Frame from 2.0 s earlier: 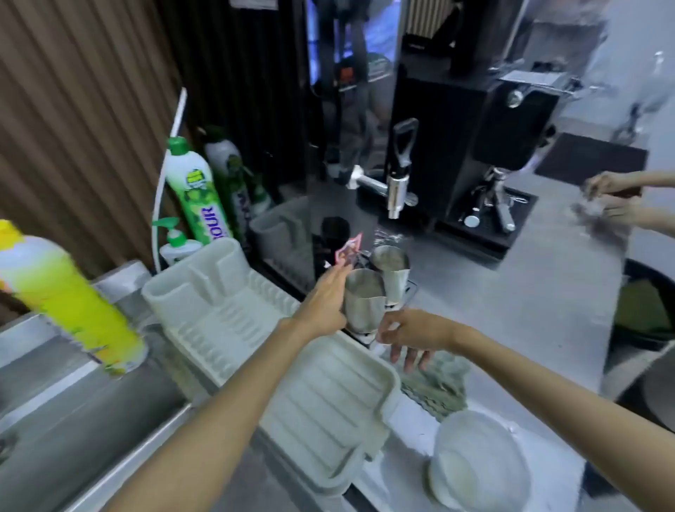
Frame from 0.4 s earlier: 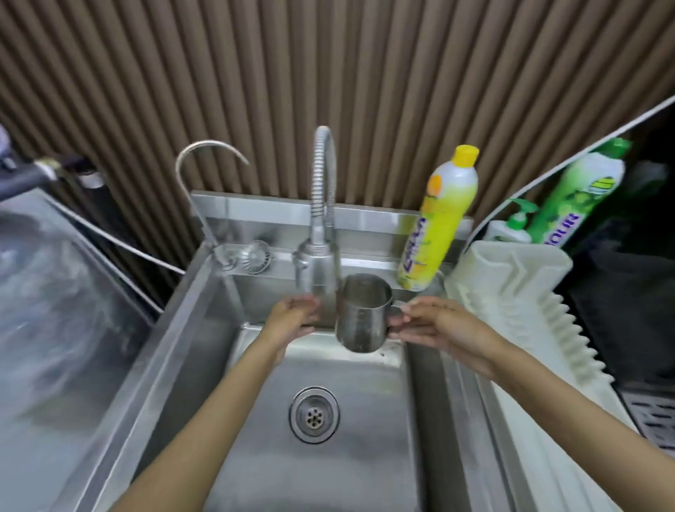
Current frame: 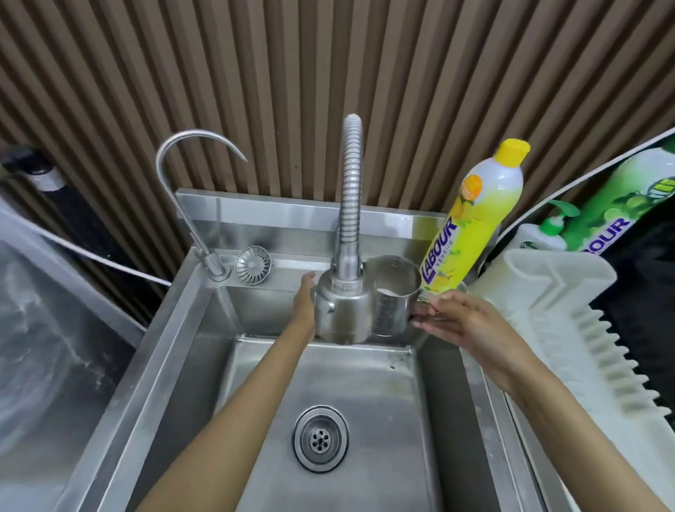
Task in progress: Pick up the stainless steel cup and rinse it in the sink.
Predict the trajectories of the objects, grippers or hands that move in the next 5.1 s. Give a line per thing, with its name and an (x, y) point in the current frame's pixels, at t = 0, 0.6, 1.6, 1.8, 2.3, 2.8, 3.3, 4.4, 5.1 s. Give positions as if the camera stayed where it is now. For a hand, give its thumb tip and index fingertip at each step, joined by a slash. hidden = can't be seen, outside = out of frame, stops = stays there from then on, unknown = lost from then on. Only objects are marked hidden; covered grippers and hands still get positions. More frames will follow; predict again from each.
stainless steel cup with handle: (391, 296) (386, 318) (332, 343) (341, 382) (338, 342) (347, 339) (339, 391) (343, 332) (351, 337)
metal faucet lever: hidden (309, 278) (304, 307) stops
right hand: (431, 303)/(433, 312) (408, 335)/(410, 353) (360, 365)/(358, 377) (384, 355)/(389, 376) (362, 375)/(365, 386) (381, 356)/(392, 372) (382, 362)/(388, 379) (379, 362)/(392, 375) (383, 357)/(390, 368)

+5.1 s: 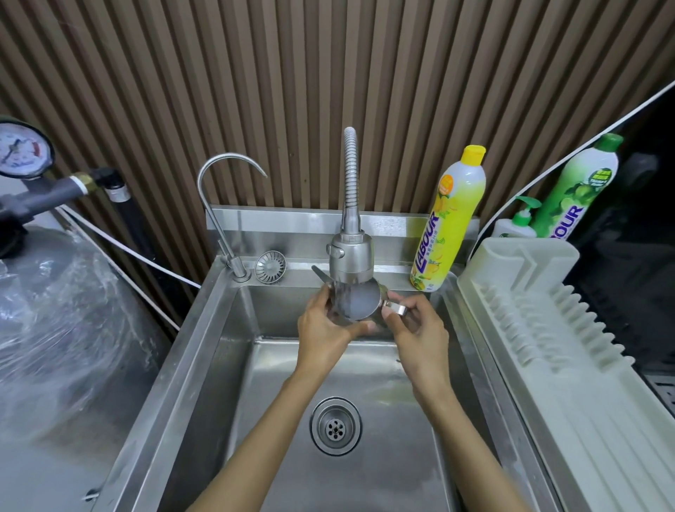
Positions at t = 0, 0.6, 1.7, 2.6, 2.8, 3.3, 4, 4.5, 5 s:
stainless steel cup with handle: (358, 302) (368, 320) (353, 301) (347, 310) (347, 319) (344, 301) (355, 306) (347, 336) (340, 301)
left hand: (375, 325)/(347, 290) (383, 328)/(360, 305) (346, 337)/(339, 329) (363, 336)/(333, 282) (373, 336)/(333, 295) (365, 325)/(334, 275) (374, 332)/(342, 292) (374, 329)/(333, 307) (359, 325)/(321, 270)
right hand: (383, 309)/(389, 316) (386, 302)/(400, 310) (373, 318)/(368, 305) (374, 322)/(386, 327) (375, 323)/(378, 331) (375, 309)/(389, 316) (379, 308)/(394, 316) (374, 317)/(380, 326) (364, 314)/(373, 326)

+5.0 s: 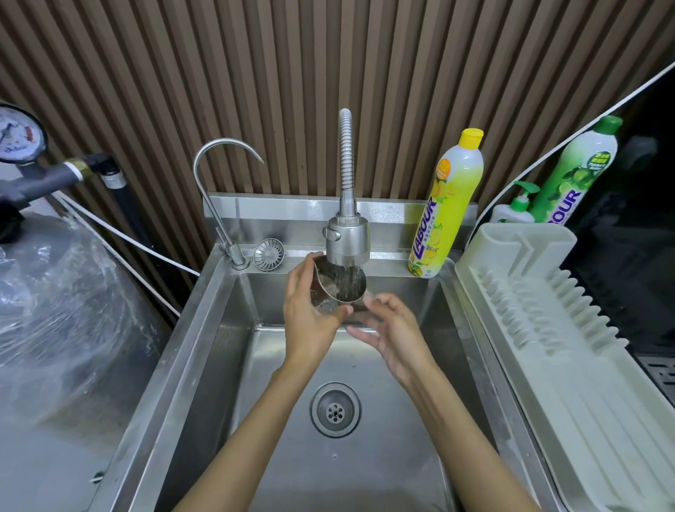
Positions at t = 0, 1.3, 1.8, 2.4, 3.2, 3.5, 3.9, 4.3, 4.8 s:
stainless steel cup with handle: (337, 285) (367, 308) (336, 289) (349, 277) (349, 284) (338, 316) (346, 283) (325, 306) (325, 275)
left hand: (357, 309)/(319, 255) (383, 321)/(358, 299) (371, 302)/(316, 260) (372, 300)/(332, 246) (368, 304)/(330, 253) (367, 304)/(323, 287) (371, 303)/(340, 258) (339, 311)/(318, 294) (328, 304)/(334, 292)
right hand: (361, 298)/(370, 309) (387, 295)/(399, 307) (363, 298)/(361, 310) (376, 286)/(384, 296) (373, 296)/(380, 304) (368, 295)/(374, 308) (373, 293)/(377, 295) (347, 295)/(354, 304) (344, 269)/(340, 275)

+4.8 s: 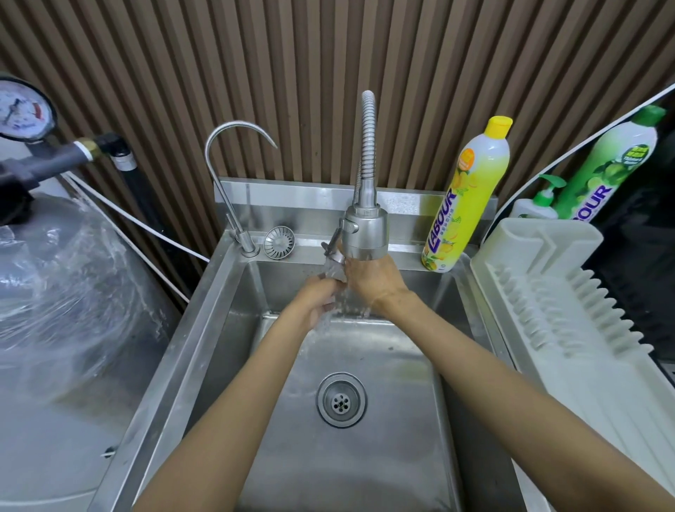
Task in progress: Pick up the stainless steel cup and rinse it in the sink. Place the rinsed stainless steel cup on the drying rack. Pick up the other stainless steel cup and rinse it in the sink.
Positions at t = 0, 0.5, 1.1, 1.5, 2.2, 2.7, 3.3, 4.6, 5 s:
stainless steel cup with handle: (337, 266) (345, 270) (349, 297) (355, 301) (358, 298) (515, 265) (584, 284) (573, 295) (573, 295)
left hand: (339, 296)/(346, 285) (364, 302)/(344, 277) (316, 284)/(333, 278) (327, 281)/(351, 307) (367, 313)/(357, 261) (529, 303)/(503, 236) (592, 304)/(581, 265) outside outside
right hand: (357, 261)/(353, 267) (368, 272)/(378, 271) (375, 293)/(392, 298) (378, 298)/(397, 303) (367, 314)/(369, 278) (525, 302)/(533, 244) (587, 314)/(597, 268) outside outside

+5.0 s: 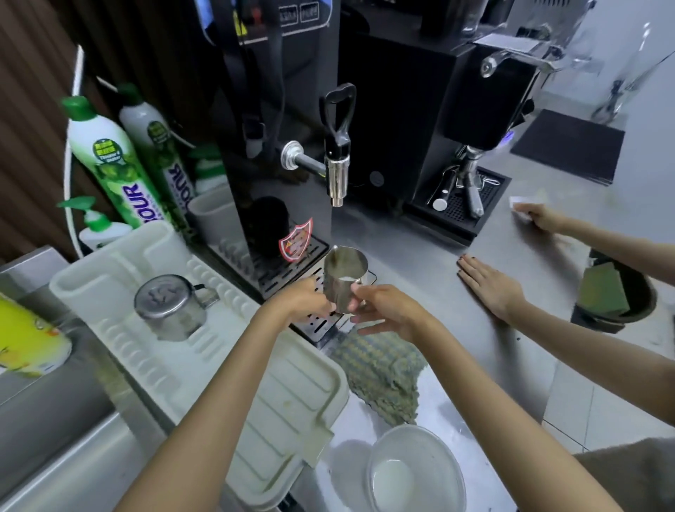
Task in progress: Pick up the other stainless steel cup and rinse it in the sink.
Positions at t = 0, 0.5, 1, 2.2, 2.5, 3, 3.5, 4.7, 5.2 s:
stainless steel cup with handle: (345, 278) (228, 294) outside outside outside outside outside outside outside
left hand: (333, 307)/(320, 277) (226, 335)/(187, 274) outside outside outside outside outside outside outside
right hand: (350, 284)/(349, 309) (223, 318)/(246, 343) outside outside outside outside outside outside outside

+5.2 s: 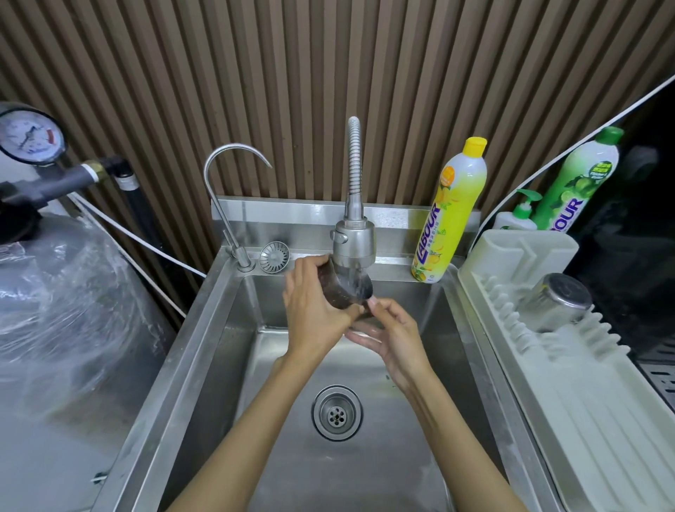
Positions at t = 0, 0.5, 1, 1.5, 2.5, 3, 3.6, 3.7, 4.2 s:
stainless steel cup with handle: (345, 285) (359, 289) (339, 308) (345, 290) (348, 329) (347, 293) (362, 295) (348, 291) (356, 323)
left hand: (369, 303)/(329, 264) (379, 312)/(341, 280) (356, 307)/(327, 297) (351, 326)/(338, 314) (370, 309)/(339, 300) (363, 316)/(336, 265) (377, 318)/(354, 292) (367, 316)/(339, 273) (377, 300)/(346, 297)
right hand: (367, 300)/(369, 313) (379, 290)/(389, 299) (359, 292)/(367, 300) (364, 306)/(353, 283) (375, 302)/(380, 314) (370, 303)/(376, 311) (389, 291)/(394, 295) (377, 298)/(382, 302) (386, 291)/(391, 303)

